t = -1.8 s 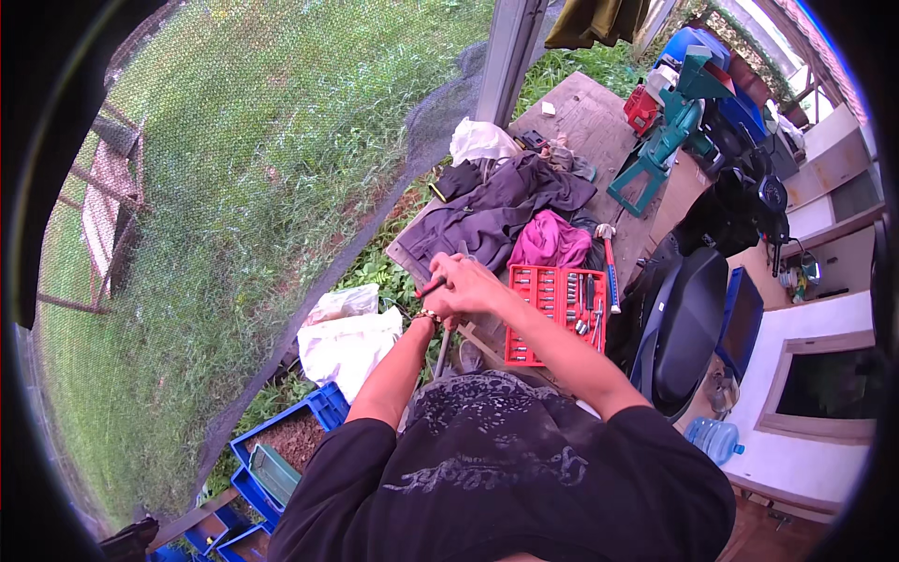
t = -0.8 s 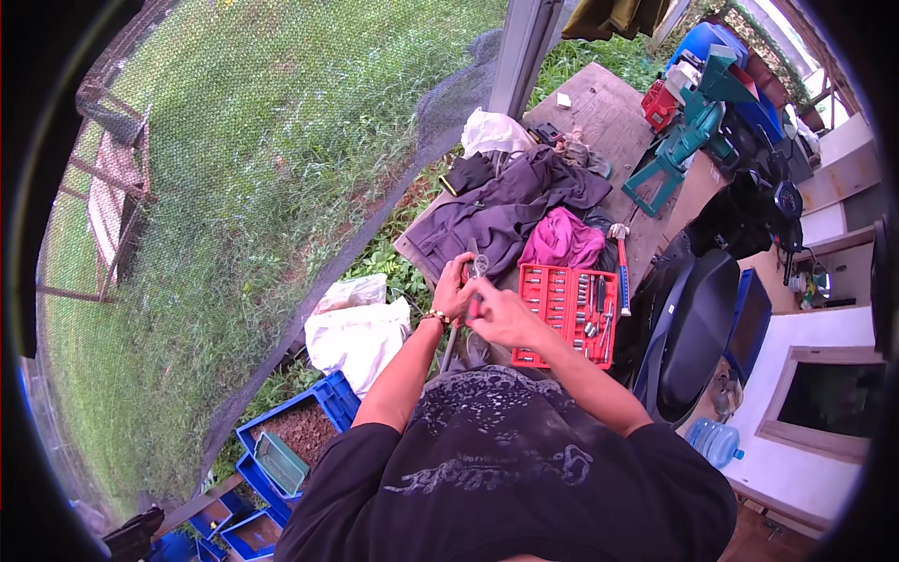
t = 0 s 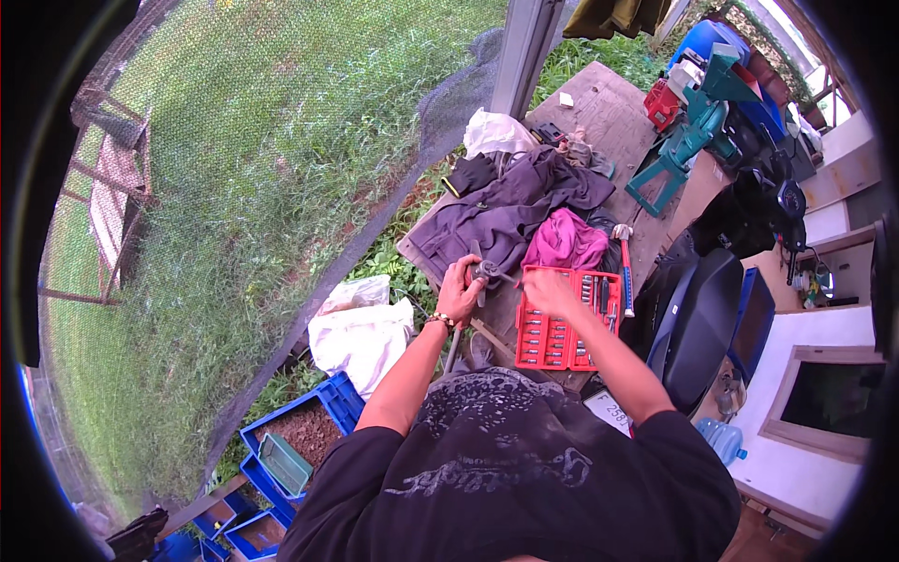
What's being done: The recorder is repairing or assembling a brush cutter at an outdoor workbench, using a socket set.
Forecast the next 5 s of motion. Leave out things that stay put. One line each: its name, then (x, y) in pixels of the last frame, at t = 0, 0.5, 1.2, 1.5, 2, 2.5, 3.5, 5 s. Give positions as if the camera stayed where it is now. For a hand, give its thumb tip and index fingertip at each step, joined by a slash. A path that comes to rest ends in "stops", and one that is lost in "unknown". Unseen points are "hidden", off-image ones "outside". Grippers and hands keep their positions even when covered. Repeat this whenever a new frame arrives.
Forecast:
ratchet wrench with black and red handle: (515, 281) (485, 249) (453, 258) (508, 250) (502, 283) (495, 297) (506, 288) (517, 280)
right hand: (529, 287)/(532, 289) (474, 242)/(465, 233) (472, 277)/(452, 264) (506, 257)/(501, 244) (486, 280)/(500, 297) (484, 272)/(488, 296) (499, 292)/(503, 288) (508, 283)/(511, 273)

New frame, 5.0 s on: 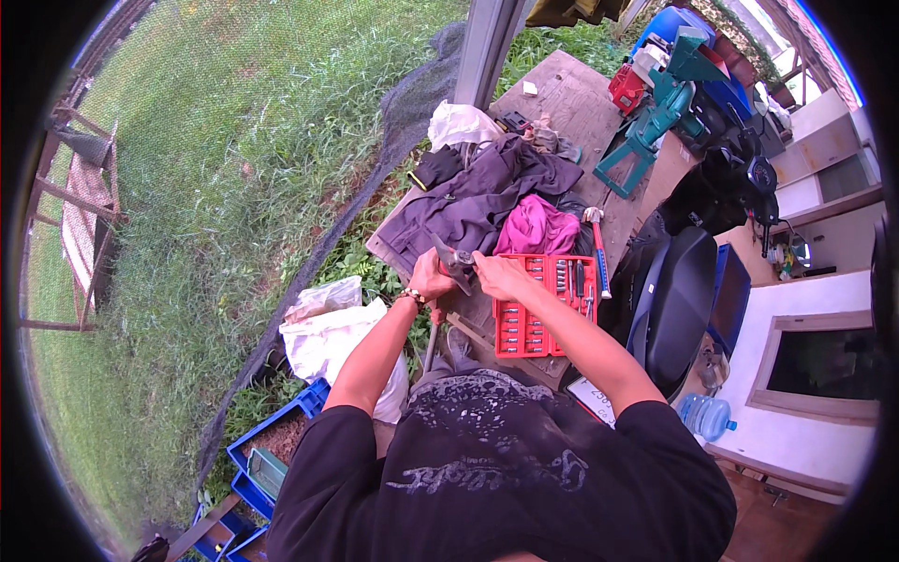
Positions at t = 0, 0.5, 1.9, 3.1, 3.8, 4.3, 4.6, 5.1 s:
right hand: (479, 273)/(481, 263) (460, 268)/(478, 275) (461, 267)/(479, 266) (460, 266)/(482, 266) (464, 268)/(483, 266) (460, 268)/(481, 280) (459, 268)/(478, 280) (509, 231)/(500, 268)

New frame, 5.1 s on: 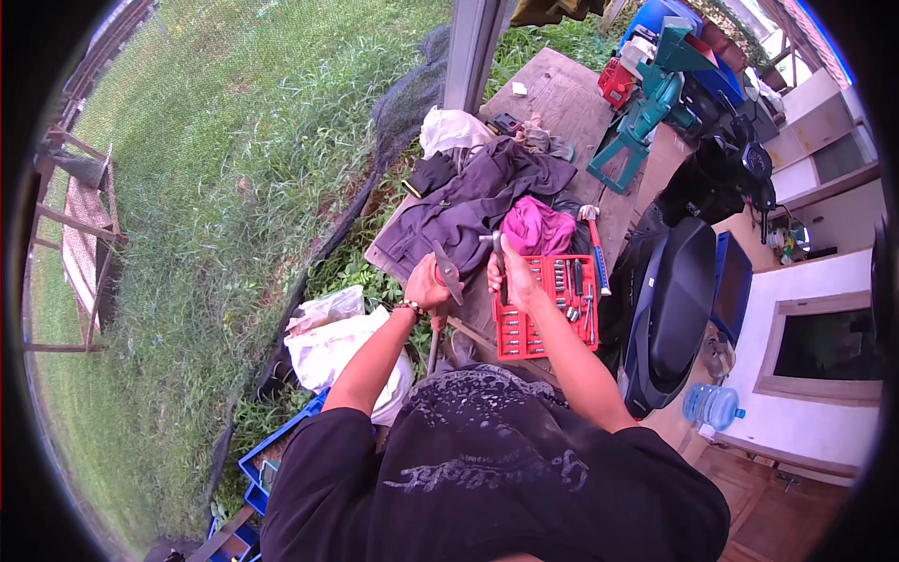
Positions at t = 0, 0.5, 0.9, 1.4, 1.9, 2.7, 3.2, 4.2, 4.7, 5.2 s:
ratchet wrench with black and red handle: (500, 267) (547, 317) (575, 322) (553, 325) (599, 315) (586, 306) (562, 316) (579, 285) (591, 272) (596, 274)
short chrome extension bar: (486, 239) hidden hidden hidden (517, 295) (476, 318) (512, 332) hidden hidden hidden
small chrome socket: (480, 239) hidden hidden hidden (524, 294) (480, 316) (533, 324) hidden hidden hidden
left hand: (461, 287)/(451, 272) (457, 304)/(427, 267) (434, 322)/(408, 299) (529, 309)/(531, 287) (514, 298)/(515, 294) (477, 321)/(475, 315) (509, 337)/(506, 330) (502, 350)/(498, 333) (499, 350)/(494, 333) (499, 343)/(493, 331)
right hand: (506, 235)/(499, 272) (551, 291)/(547, 323) (588, 298)/(580, 329) (565, 298)/(561, 334) (631, 292)/(609, 324) (587, 302)/(584, 306) (536, 322)/(550, 330) (566, 285)/(573, 289) (578, 276)/(588, 276) (582, 271)/(592, 278)

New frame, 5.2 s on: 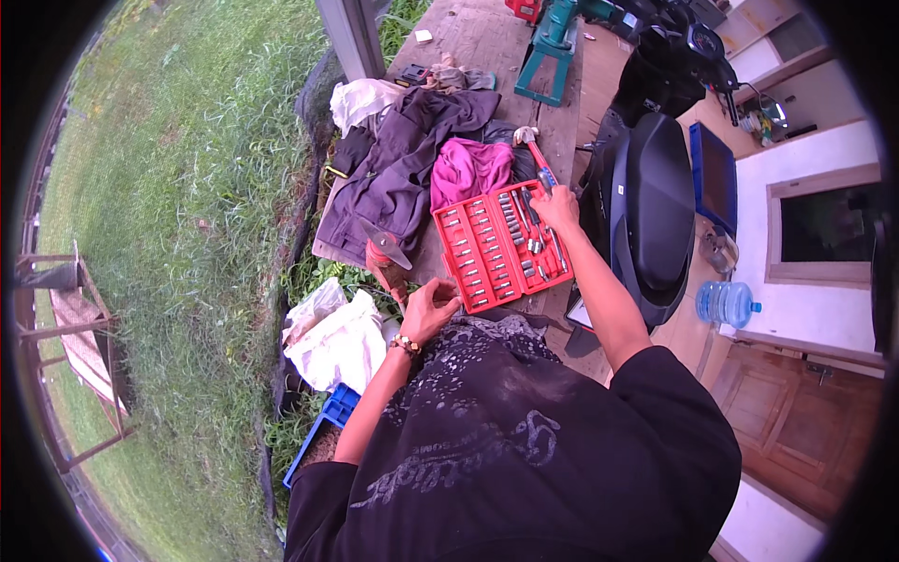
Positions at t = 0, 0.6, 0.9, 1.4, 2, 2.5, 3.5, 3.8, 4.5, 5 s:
ratchet wrench with black and red handle: (552, 198) (545, 246) (534, 249) (536, 249) (534, 248) (547, 244) (549, 245) (529, 212) (475, 273) (551, 238)
left hand: (461, 300)/(453, 289) (466, 298)/(458, 289) (465, 300)/(458, 291) (463, 299)/(456, 290) (463, 298)/(454, 290) (464, 300)/(456, 291) (461, 299)/(454, 291) (461, 299)/(453, 291) (449, 278)/(464, 270) (436, 278)/(452, 274)
right hand: (536, 200)/(550, 204) (535, 249)/(539, 234) (533, 256)/(535, 244) (531, 256)/(532, 246) (524, 255)/(532, 246) (538, 250)/(544, 245) (533, 247)/(543, 248) (525, 215)/(532, 210) (462, 292)/(473, 290) (542, 235)/(545, 245)

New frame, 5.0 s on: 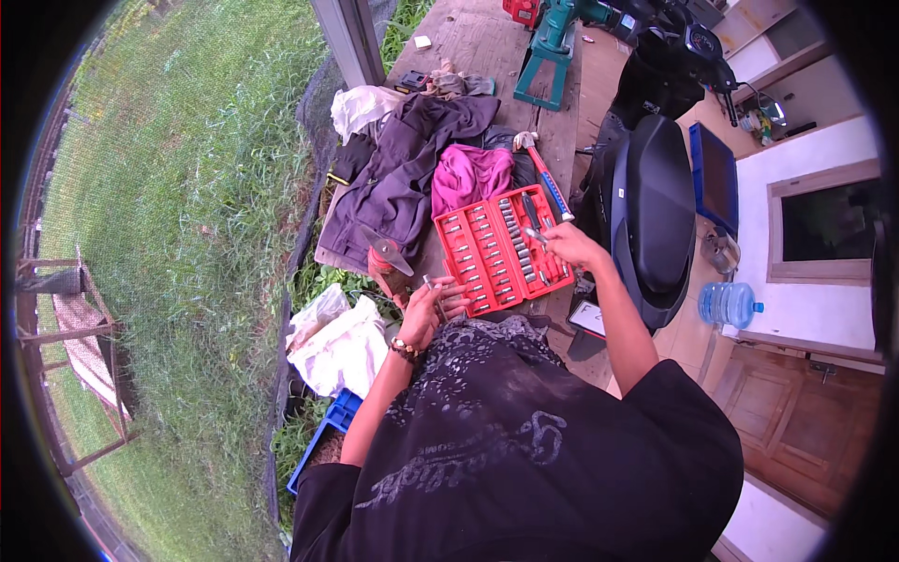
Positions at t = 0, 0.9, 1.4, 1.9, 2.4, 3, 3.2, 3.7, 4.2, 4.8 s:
ratchet wrench with black and red handle: (551, 242) (531, 232) (530, 236) (533, 228) stops
short chrome extension bar: (428, 282) (422, 288) (427, 285) (432, 282) (428, 286) (440, 277) (458, 273) (561, 241) (557, 226) (561, 226)
right hand: (542, 239)/(545, 249) (532, 222)/(523, 213) (530, 230)/(519, 209) (538, 251)/(529, 217) (538, 258)/(528, 222) (498, 278)/(503, 268) (458, 303)/(460, 292) (554, 254)/(559, 252) (548, 238)/(554, 240) (560, 234)/(561, 232)

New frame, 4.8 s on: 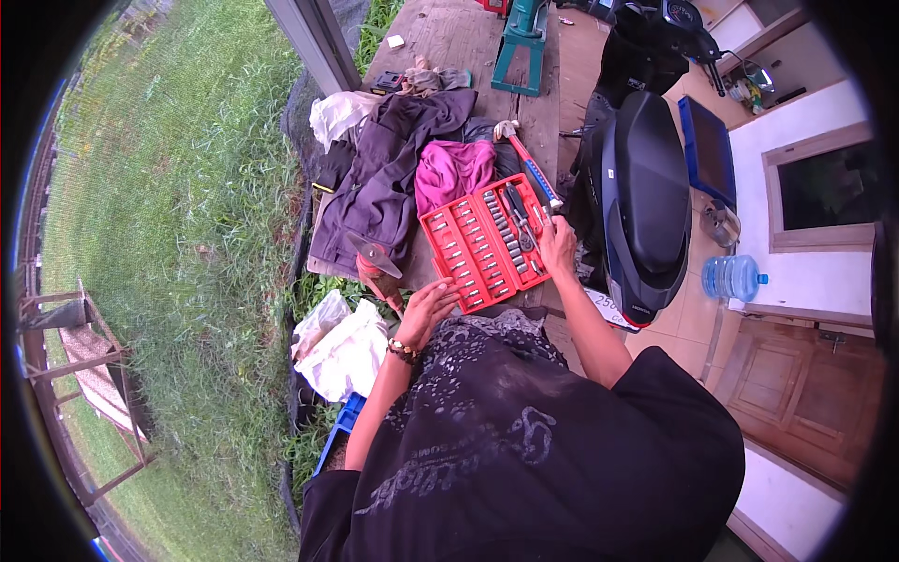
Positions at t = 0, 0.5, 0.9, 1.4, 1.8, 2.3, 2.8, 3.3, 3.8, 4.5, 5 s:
red plastic socket set case: (489, 242) (489, 242) (488, 242) (490, 244) (504, 243) (509, 240) (511, 240) (511, 240) (511, 243) (509, 243) (489, 280)
left hand: (440, 286)/(452, 280) (439, 288)/(449, 282) (447, 279)/(441, 269) (457, 273)/(455, 276) (488, 262)/(472, 253) (539, 255)/(522, 243) (533, 254)/(523, 243) (531, 265)/(525, 247) (537, 271)/(534, 260) (512, 291)/(489, 256) (499, 347)/(488, 322)
right hand: (549, 222)/(550, 220) (543, 231)/(544, 223) (557, 245)/(556, 235) (545, 235)/(548, 234) (538, 244)/(539, 249) (547, 240)/(536, 247) (536, 247)/(550, 245) (535, 242)/(537, 239) (539, 242)/(539, 246) (532, 250)/(536, 252) (410, 274)/(418, 271)

